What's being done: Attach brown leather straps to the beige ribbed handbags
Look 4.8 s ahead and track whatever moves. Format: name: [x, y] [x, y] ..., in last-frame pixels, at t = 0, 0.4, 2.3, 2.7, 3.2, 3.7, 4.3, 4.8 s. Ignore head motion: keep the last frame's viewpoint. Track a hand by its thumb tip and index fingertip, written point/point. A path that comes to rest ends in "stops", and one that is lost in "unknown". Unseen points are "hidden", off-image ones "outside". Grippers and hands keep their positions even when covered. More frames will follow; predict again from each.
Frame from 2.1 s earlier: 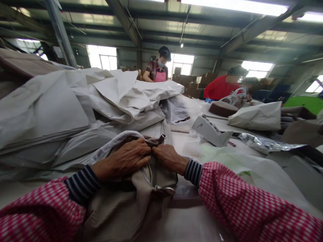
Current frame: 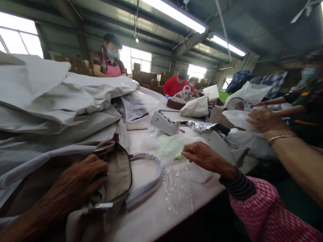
beige ribbed handbag: [88, 188] [89, 190] [81, 198] [78, 202] [79, 200] [80, 195] [86, 191] [92, 187]
left hand: [105, 173]/[102, 178] [103, 171]/[103, 177] [98, 176]/[105, 176] [99, 176]/[104, 177] [99, 179]/[103, 176] [99, 181]/[104, 176] [106, 160]/[109, 163] [109, 149]/[109, 153]
right hand: [180, 153]/[185, 159] [186, 153]/[185, 158] [102, 162]/[99, 162] [102, 164]/[100, 158] [113, 168]/[104, 165] [103, 173]/[100, 171] [116, 191]/[117, 184] [126, 179]/[120, 179]

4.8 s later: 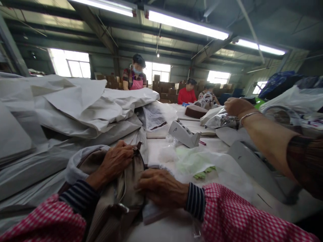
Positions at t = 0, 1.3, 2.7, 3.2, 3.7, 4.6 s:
beige ribbed handbag: [115, 192] [116, 196] hidden hidden [118, 173] [118, 187]
bunch of coiled brown leather straps: hidden hidden hidden hidden [162, 137] [156, 140]
right hand: [144, 191]/[139, 189] [170, 192]/[173, 199] [154, 122]/[154, 119] unknown

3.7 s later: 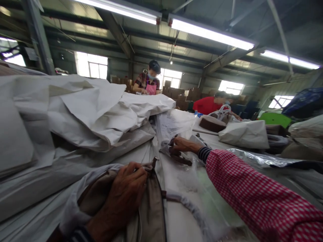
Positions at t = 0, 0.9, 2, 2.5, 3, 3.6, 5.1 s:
beige ribbed handbag: [129, 205] [128, 227] [126, 227] [129, 228] [129, 229] [130, 227] [128, 234]
clear plastic bag of straps: [173, 128] [174, 134] [172, 140] stops
bunch of coiled brown leather straps: [179, 153] [174, 159] [173, 158] [171, 157] [173, 158] [171, 157] [174, 160]
left hand: [144, 181]/[147, 187] [144, 183]/[145, 187] [144, 182]/[145, 186] [143, 183]/[143, 187] [144, 183]/[144, 188] [143, 184]/[143, 188] [138, 180]/[140, 184]
right hand: [174, 150]/[173, 148] [188, 155]/[186, 159] [185, 158]/[182, 158] [178, 160]/[179, 165] [183, 158]/[180, 156] [178, 160]/[173, 161] [154, 185]/[157, 190]

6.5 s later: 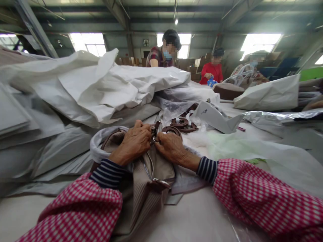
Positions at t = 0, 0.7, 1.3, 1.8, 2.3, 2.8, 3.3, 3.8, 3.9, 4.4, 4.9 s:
beige ribbed handbag: [146, 171] [149, 159] [145, 157] [144, 151] [144, 152] [144, 152] [146, 166] [147, 172] [146, 172] [147, 171] [148, 160]
left hand: [148, 139]/[150, 141] [151, 136]/[153, 137] [158, 138]/[156, 138] [155, 138]/[159, 136] [155, 136]/[155, 137] [158, 140]/[158, 138] [154, 138]/[156, 140] [154, 137]/[156, 140] [154, 136]/[156, 140] [154, 138]/[156, 140] [157, 137]/[158, 138]
right hand: [156, 143]/[158, 140] [165, 141]/[159, 141] [160, 131]/[165, 135] [157, 129]/[156, 136] [156, 130]/[161, 134] [156, 132]/[161, 140] [154, 132]/[159, 138] [155, 131]/[160, 137] [156, 131]/[160, 136] [154, 132]/[160, 138] [154, 134]/[159, 141]

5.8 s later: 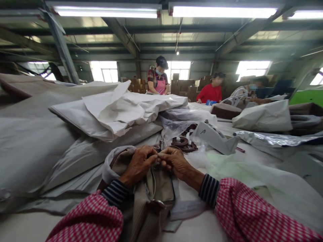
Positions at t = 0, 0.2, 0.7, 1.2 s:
beige ribbed handbag: [146, 192] [146, 189] [147, 191] [139, 197]
brown leather strap with metal clasp: [158, 159] [164, 156] [167, 159] [155, 166]
left hand: [158, 154]/[158, 159] [156, 159]/[160, 153] [147, 165]/[153, 155] [146, 156]/[143, 158]
right hand: [158, 155]/[162, 157] [166, 149]/[167, 151] [177, 161]/[176, 161] [162, 178]/[165, 176]

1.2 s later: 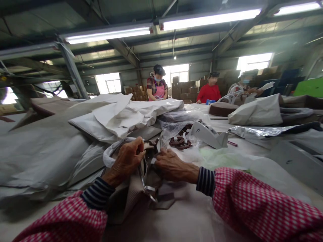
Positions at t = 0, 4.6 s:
left hand: [143, 153]/[141, 154] [87, 160]/[93, 157]
right hand: [159, 171]/[161, 170] [65, 151]/[85, 130]

